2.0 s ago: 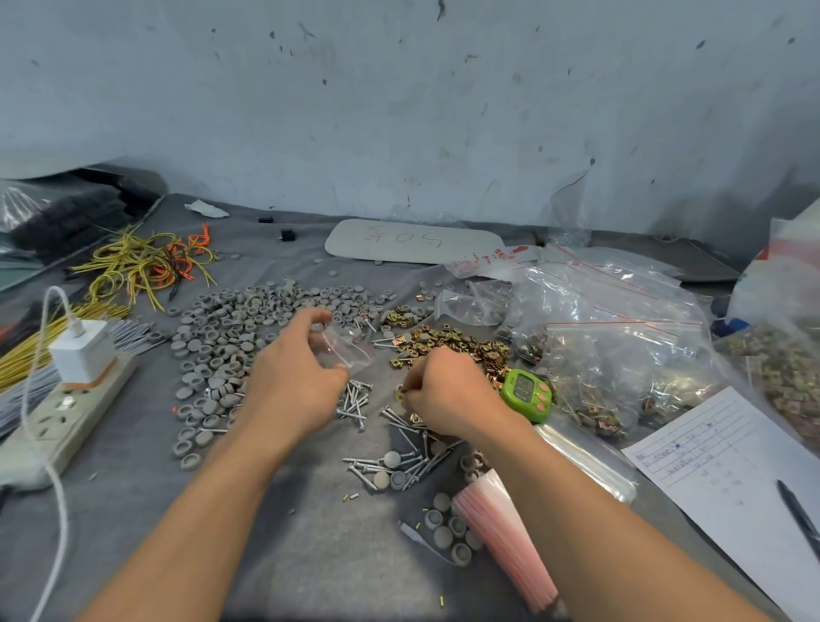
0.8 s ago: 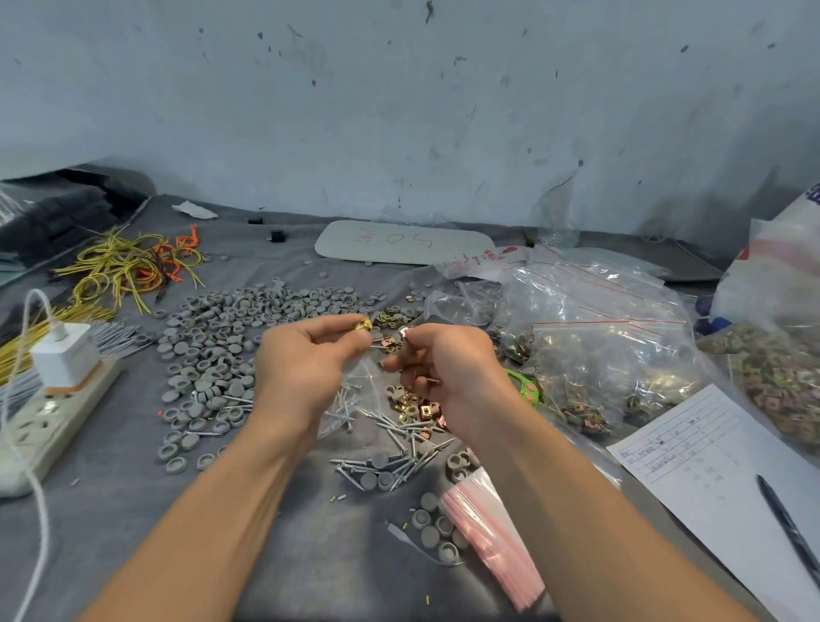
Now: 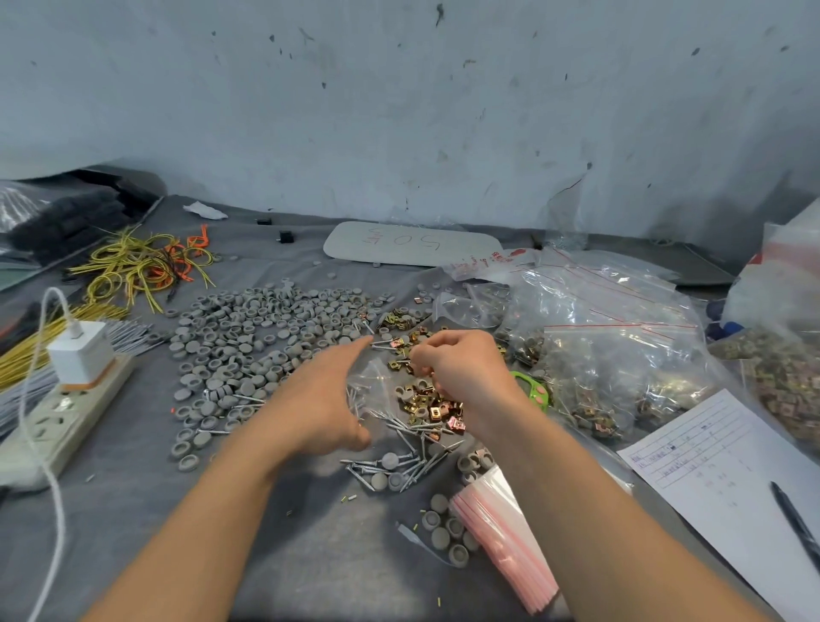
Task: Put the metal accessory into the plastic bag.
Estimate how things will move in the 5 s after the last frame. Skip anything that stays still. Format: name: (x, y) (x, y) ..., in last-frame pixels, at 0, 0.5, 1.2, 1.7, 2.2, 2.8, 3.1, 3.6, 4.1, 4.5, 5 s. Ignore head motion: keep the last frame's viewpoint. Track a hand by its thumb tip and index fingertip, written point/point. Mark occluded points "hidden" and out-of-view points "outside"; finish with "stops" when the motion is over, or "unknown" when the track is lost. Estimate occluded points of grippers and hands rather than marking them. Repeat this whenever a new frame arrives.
small clear zip bag: (370, 389) (371, 378) (339, 364) (377, 360) (360, 375) (365, 376) (377, 371) (382, 377) (385, 384) (376, 365) (368, 359)
brass metal clip: (405, 344) (413, 344) (424, 343) hidden hidden hidden hidden hidden hidden hidden hidden
left hand: (372, 443)/(375, 329) (380, 410)/(391, 334) (360, 353)/(343, 298) (419, 385)/(402, 322) (368, 355)/(359, 312) (342, 356)/(350, 316) (382, 391)/(374, 331) (388, 416)/(370, 328) (392, 416)/(397, 362) (391, 392)/(387, 370) (388, 388)/(372, 339)
right hand: (413, 356)/(409, 359) (390, 363)/(386, 366) (417, 368)/(410, 327) (399, 354)/(389, 346) (434, 334)/(416, 329) (428, 407)/(416, 403) (417, 393)/(412, 396) (429, 354)/(429, 365) (393, 371)/(391, 376) (397, 347)/(385, 346) (445, 414)/(426, 402)

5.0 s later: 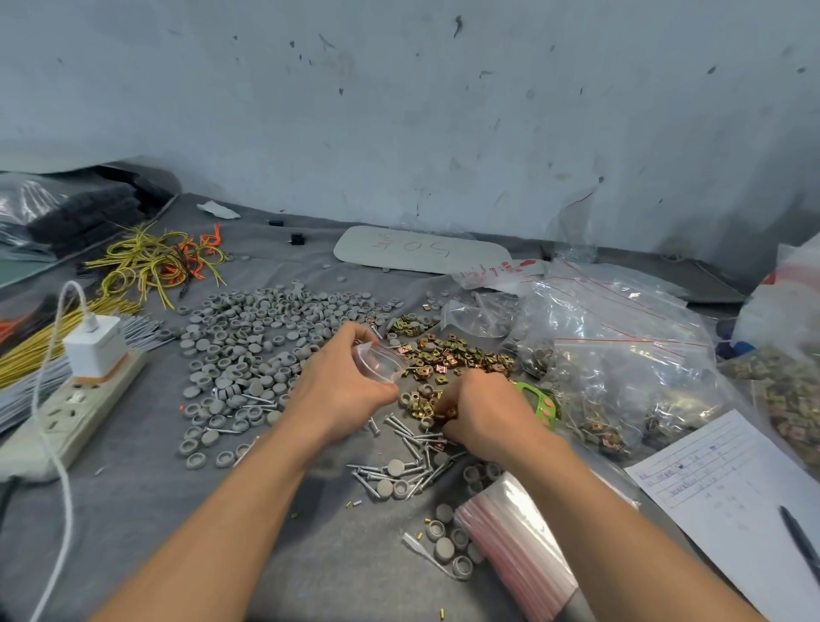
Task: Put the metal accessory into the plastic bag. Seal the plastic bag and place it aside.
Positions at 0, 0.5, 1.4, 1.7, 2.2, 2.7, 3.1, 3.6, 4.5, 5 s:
small clear zip bag: (378, 364) (384, 367) (383, 371) (385, 371) (385, 373) (378, 371) (380, 372) (372, 361) (342, 386) (356, 388)
left hand: (397, 394)/(383, 344) (396, 400)/(387, 349) (393, 402)/(384, 349) (394, 402)/(384, 349) (392, 402)/(384, 351) (381, 400)/(372, 349) (384, 403)/(376, 349) (379, 393)/(373, 352) (310, 391)/(351, 332) (339, 344)/(334, 336)
right hand: (451, 422)/(432, 410) (451, 377)/(450, 394) (437, 450)/(427, 443) (427, 419)/(427, 428) (424, 400)/(416, 400) (449, 387)/(424, 390) (433, 359)/(432, 349) (407, 325)/(403, 326) (349, 371)/(342, 366) (393, 363)/(385, 350)

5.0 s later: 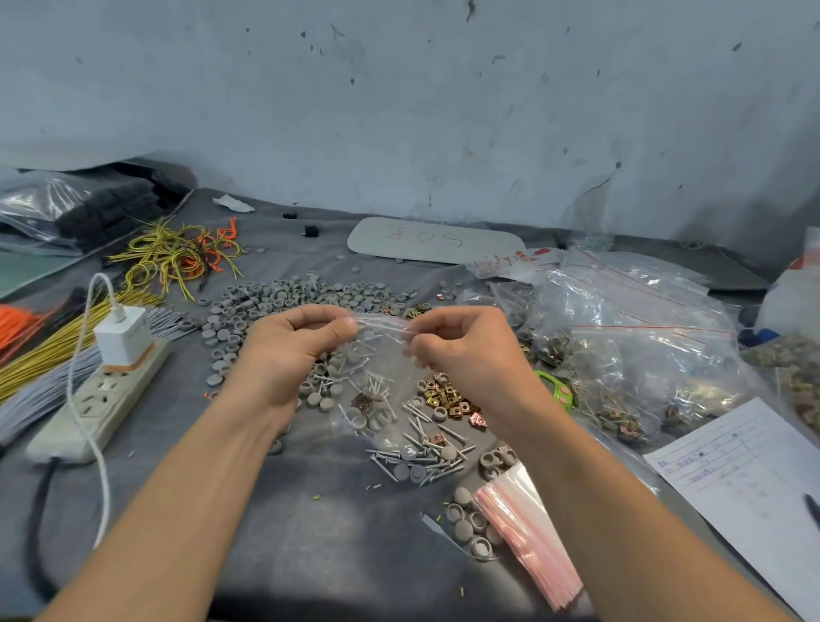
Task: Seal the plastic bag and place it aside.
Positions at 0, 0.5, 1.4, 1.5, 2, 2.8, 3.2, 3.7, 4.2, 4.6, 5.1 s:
small clear zip bag: (374, 375) (387, 376) (389, 385) (390, 386) (392, 387) (393, 370) (454, 362) (627, 376) (659, 381) stops
left hand: (358, 331)/(352, 323) (361, 332)/(355, 327) (393, 345)/(390, 337) (393, 347)/(388, 339) (392, 338)/(388, 336) (354, 325)/(361, 326) (417, 301)/(404, 301) (564, 336)/(573, 333) (599, 537)/(580, 465) (589, 508)/(585, 477) (570, 556)/(564, 518)
right hand: (411, 350)/(402, 337) (424, 337)/(425, 333) (393, 342)/(397, 346) (393, 344)/(397, 349) (404, 346)/(403, 349) (422, 329)/(415, 340) (460, 319)/(457, 327) (666, 363)/(662, 350) (649, 387)/(617, 371) (597, 513)/(574, 470) (567, 525)/(558, 456)

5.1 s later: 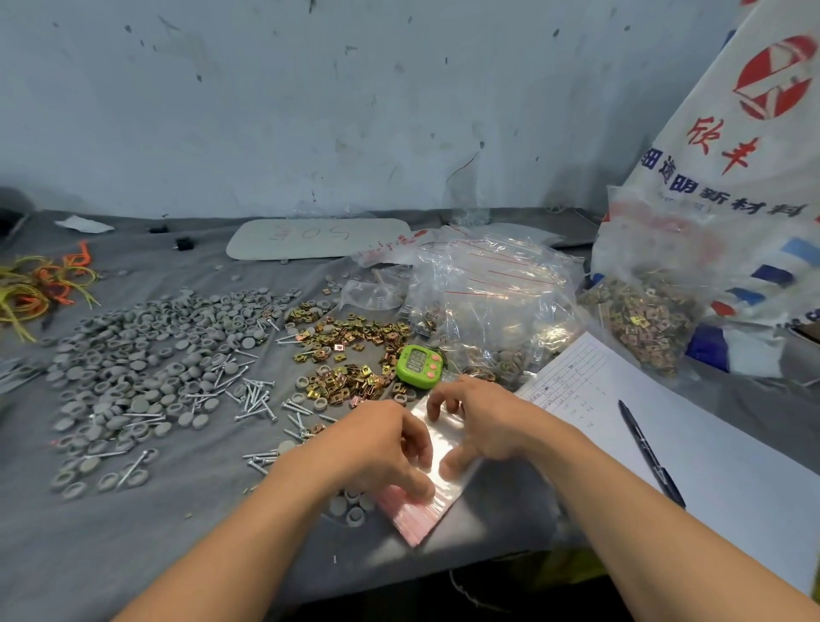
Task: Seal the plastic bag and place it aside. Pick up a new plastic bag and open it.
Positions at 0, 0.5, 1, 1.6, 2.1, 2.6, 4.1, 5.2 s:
small clear zip bag: (433, 472) (424, 453) (421, 337) (293, 381) (251, 329) (218, 355) (250, 369) (248, 322)
left hand: (436, 501)/(431, 470) (426, 400)/(424, 416) (418, 424)/(430, 415) (282, 405)/(296, 407) (272, 355)/(264, 353) (261, 357)/(231, 367) (267, 378)/(256, 398) (292, 359)/(277, 376)
right hand: (439, 475)/(428, 418) (436, 447)/(437, 441) (444, 332)/(428, 320) (323, 393)/(318, 386) (257, 318)/(266, 351) (252, 337)/(241, 359) (269, 363)/(279, 380) (282, 355)/(261, 343)

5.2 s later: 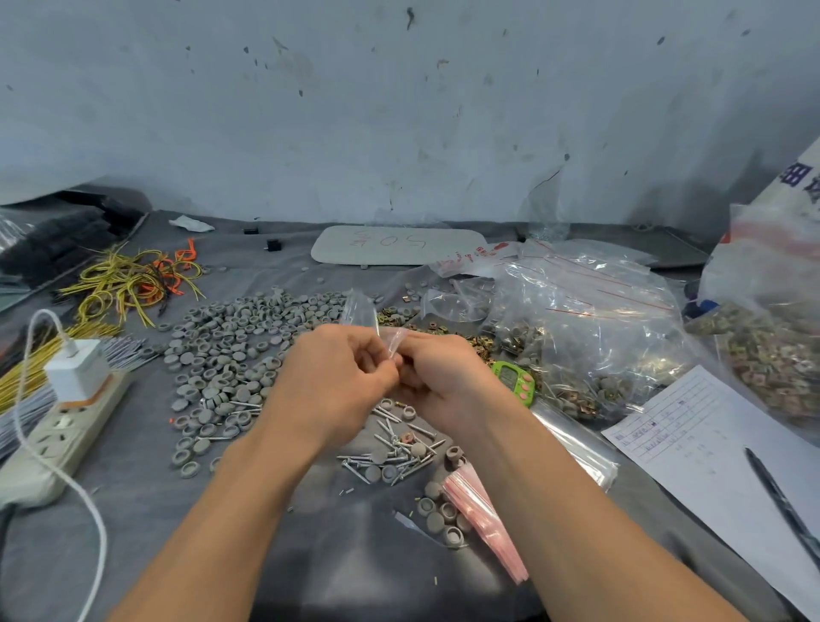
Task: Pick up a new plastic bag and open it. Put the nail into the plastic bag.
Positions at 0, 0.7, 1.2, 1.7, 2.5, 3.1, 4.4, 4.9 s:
small clear zip bag: (369, 326) (341, 322) (350, 369) (325, 376) (343, 382) (308, 364) (308, 373) (300, 363)
left hand: (398, 366)/(386, 381) (372, 375)/(370, 354) (352, 381)/(343, 332) (328, 400)/(316, 351) (356, 411)/(352, 365) (319, 383)/(314, 357) (309, 398)/(305, 356) (311, 395)/(302, 350)
right hand: (382, 360)/(364, 346) (374, 368)/(335, 342) (381, 358)/(368, 346) (392, 418)/(400, 414) (360, 346)/(348, 347) (384, 401)/(370, 388) (346, 350)/(342, 363) (343, 401)/(366, 388)

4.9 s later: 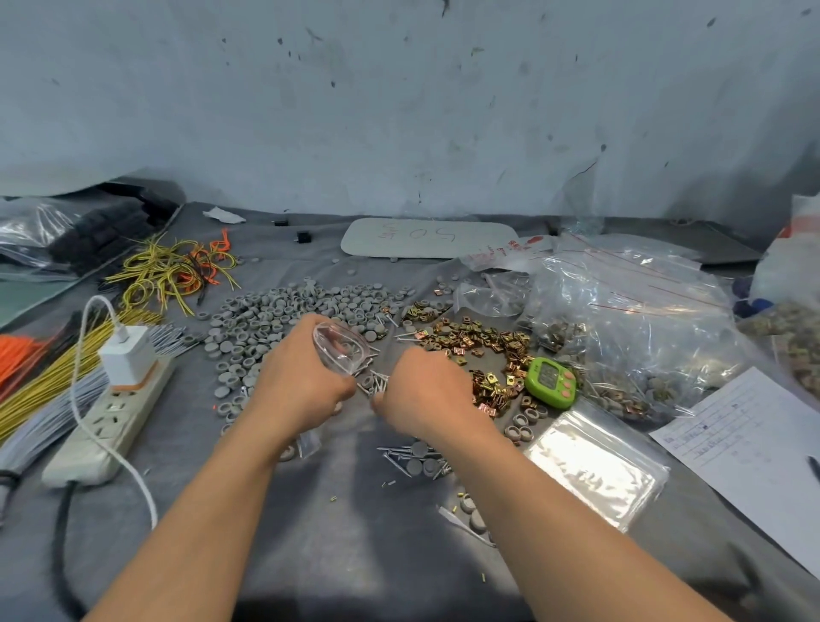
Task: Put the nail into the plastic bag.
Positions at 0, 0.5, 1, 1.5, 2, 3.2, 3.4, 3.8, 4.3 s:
small clear zip bag: (341, 354) (353, 365) (338, 353) (346, 358) (343, 351) (344, 350) (356, 351) (356, 355) (379, 365)
brass metal clip: hidden hidden hidden hidden hidden hidden hidden (421, 348) (403, 360)
left hand: (351, 386)/(343, 341) (357, 393)/(348, 349) (357, 386)/(339, 341) (359, 388)/(346, 342) (360, 387)/(348, 337) (364, 378)/(346, 331) (371, 378)/(355, 332) (370, 383)/(357, 339) (398, 393)/(386, 345)
right hand: (382, 393)/(403, 381) (356, 347)/(351, 363) (425, 391)/(431, 381) (400, 334)/(394, 347) (411, 375)/(411, 382) (440, 398)/(442, 397) (444, 395)/(446, 394) (422, 364)/(419, 376) (403, 364)/(392, 355)

